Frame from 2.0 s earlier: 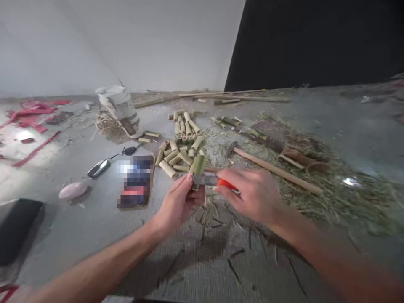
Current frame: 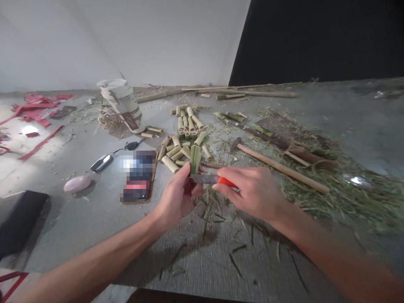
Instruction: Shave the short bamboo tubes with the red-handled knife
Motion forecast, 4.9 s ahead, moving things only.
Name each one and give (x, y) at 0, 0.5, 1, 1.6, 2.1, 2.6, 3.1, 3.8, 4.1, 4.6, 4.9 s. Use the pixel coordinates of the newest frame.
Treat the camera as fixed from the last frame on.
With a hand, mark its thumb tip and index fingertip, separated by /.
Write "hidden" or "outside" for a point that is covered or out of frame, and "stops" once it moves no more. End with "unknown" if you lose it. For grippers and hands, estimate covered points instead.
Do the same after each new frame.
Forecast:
red-handled knife: (221, 180) (221, 179) (255, 145) (227, 176) (230, 176) (256, 151) (234, 174) (230, 177) (225, 182) (220, 183) (218, 183)
short green bamboo tube: (195, 163) (197, 164) (203, 171) (206, 164) (207, 166) (211, 171) (211, 171) (212, 171) (208, 177) (201, 182) (200, 184)
left hand: (191, 161)/(201, 173) (192, 162)/(203, 175) (197, 167)/(208, 182) (204, 175)/(210, 183) (204, 173)/(209, 184) (210, 181)/(220, 187) (209, 180)/(215, 190) (213, 181)/(216, 186) (221, 191)/(224, 184) (227, 201)/(220, 190) (228, 202)/(218, 192)
right hand: (214, 188)/(220, 183) (216, 185)/(222, 182) (242, 151)/(247, 156) (223, 179)/(229, 177) (223, 183)/(227, 180) (250, 152)/(250, 152) (227, 173)/(237, 175) (228, 171)/(234, 181) (227, 172)/(228, 181) (221, 176)/(223, 180) (220, 178)/(222, 181)

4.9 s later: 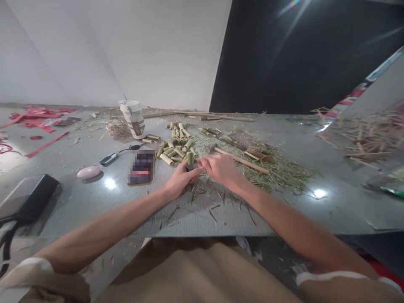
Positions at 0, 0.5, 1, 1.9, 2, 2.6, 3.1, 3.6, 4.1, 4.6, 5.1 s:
red-handled knife: (201, 165) (202, 163) (202, 158) (204, 163) (204, 164) (203, 162) (201, 160) (207, 155) (202, 162) stops
left hand: (206, 168)/(201, 167) (206, 167)/(198, 166) (203, 160)/(191, 169) (200, 168)/(197, 168) (201, 168)/(197, 168) (204, 167)/(196, 166) (202, 162)/(187, 169) (197, 160)/(194, 167) (203, 167)/(195, 166) (203, 161)/(189, 170) (203, 165)/(193, 165)
right hand: (202, 158)/(204, 166) (202, 158)/(204, 164) (201, 153)/(204, 158) (203, 165)/(203, 164) (203, 166)/(202, 164) (204, 166)/(198, 160) (202, 163)/(196, 157) (206, 157)/(202, 150) (202, 166)/(197, 159) (201, 165)/(196, 157) (202, 167)/(197, 161)

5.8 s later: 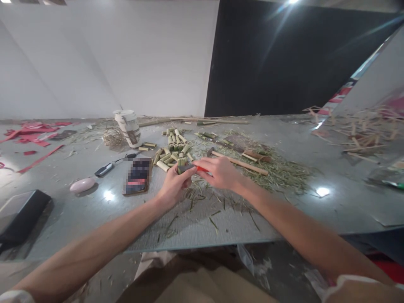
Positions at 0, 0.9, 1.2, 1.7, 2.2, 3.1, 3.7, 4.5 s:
red-handled knife: (197, 168) (199, 170) (197, 167) (199, 170) (195, 165) (197, 168) (196, 165) (200, 160)
right hand: (198, 172)/(193, 166) (199, 173)/(195, 170) (197, 171)/(192, 164) (199, 173)/(194, 168) (197, 169)/(192, 162) (199, 171)/(194, 166) (197, 169)/(193, 162) (200, 163)/(197, 157)

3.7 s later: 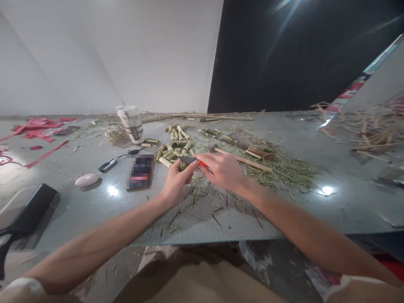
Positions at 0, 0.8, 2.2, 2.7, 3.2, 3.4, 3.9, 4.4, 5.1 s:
red-handled knife: (199, 162) (203, 156) (203, 164) (203, 166) (201, 160) (205, 154) (201, 166) (206, 156) (202, 162)
left hand: (199, 161)/(187, 171) (199, 163)/(189, 167) (202, 167)/(192, 166) (203, 168)/(195, 166) (197, 160)/(185, 170) (195, 159)/(186, 172) (200, 165)/(192, 164) (197, 160)/(189, 167) (197, 160)/(188, 169)
right hand: (200, 166)/(195, 159) (203, 159)/(200, 154) (203, 166)/(199, 162) (205, 168)/(199, 166) (200, 164)/(196, 155) (205, 158)/(201, 150) (201, 168)/(197, 163) (205, 159)/(201, 152) (201, 164)/(197, 158)

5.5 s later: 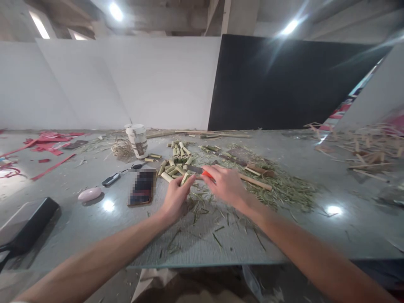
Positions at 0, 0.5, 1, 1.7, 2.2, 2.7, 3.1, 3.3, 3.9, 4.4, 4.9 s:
red-handled knife: (205, 173) (202, 181) (201, 177) (201, 179) (204, 174) (201, 181) (203, 176) stops
left hand: (195, 175)/(188, 187) (201, 180)/(195, 179) (197, 176)/(189, 186) (200, 180)/(196, 176) (195, 175)/(189, 186) (198, 179)/(193, 177) (195, 175)/(190, 183) (198, 179)/(196, 177) (198, 178)/(195, 178) (197, 177)/(193, 183) (198, 177)/(194, 183)
right hand: (204, 176)/(201, 170) (201, 185)/(199, 182) (201, 180)/(198, 173) (202, 183)/(199, 180) (203, 177)/(201, 170) (200, 184)/(196, 178) (202, 179)/(199, 172) (202, 183)/(199, 179) stops

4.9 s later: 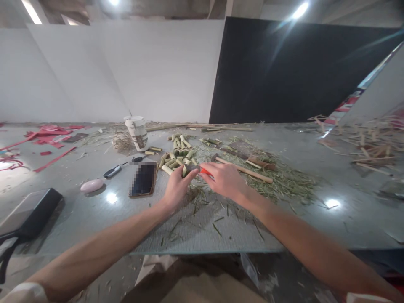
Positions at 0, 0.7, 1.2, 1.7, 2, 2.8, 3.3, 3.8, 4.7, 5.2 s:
red-handled knife: (203, 170) (201, 171) (204, 167) (205, 166) (203, 170) (203, 171) (205, 166) (206, 165) (208, 163) (204, 169)
left hand: (199, 169)/(194, 176) (198, 170)/(189, 177) (196, 169)/(188, 178) (192, 165)/(195, 176) (197, 172)/(192, 174) (199, 170)/(192, 174) (198, 169)/(190, 176) (198, 168)/(189, 179) (188, 162)/(192, 172) (187, 160)/(192, 171)
right hand: (201, 173)/(199, 169) (201, 175)/(198, 169) (202, 170)/(201, 165) (204, 169)/(203, 168) (201, 174)/(200, 170) (202, 173)/(200, 169) (204, 170)/(202, 166) (204, 169)/(202, 165) (207, 166)/(205, 162) (203, 172)/(199, 167)

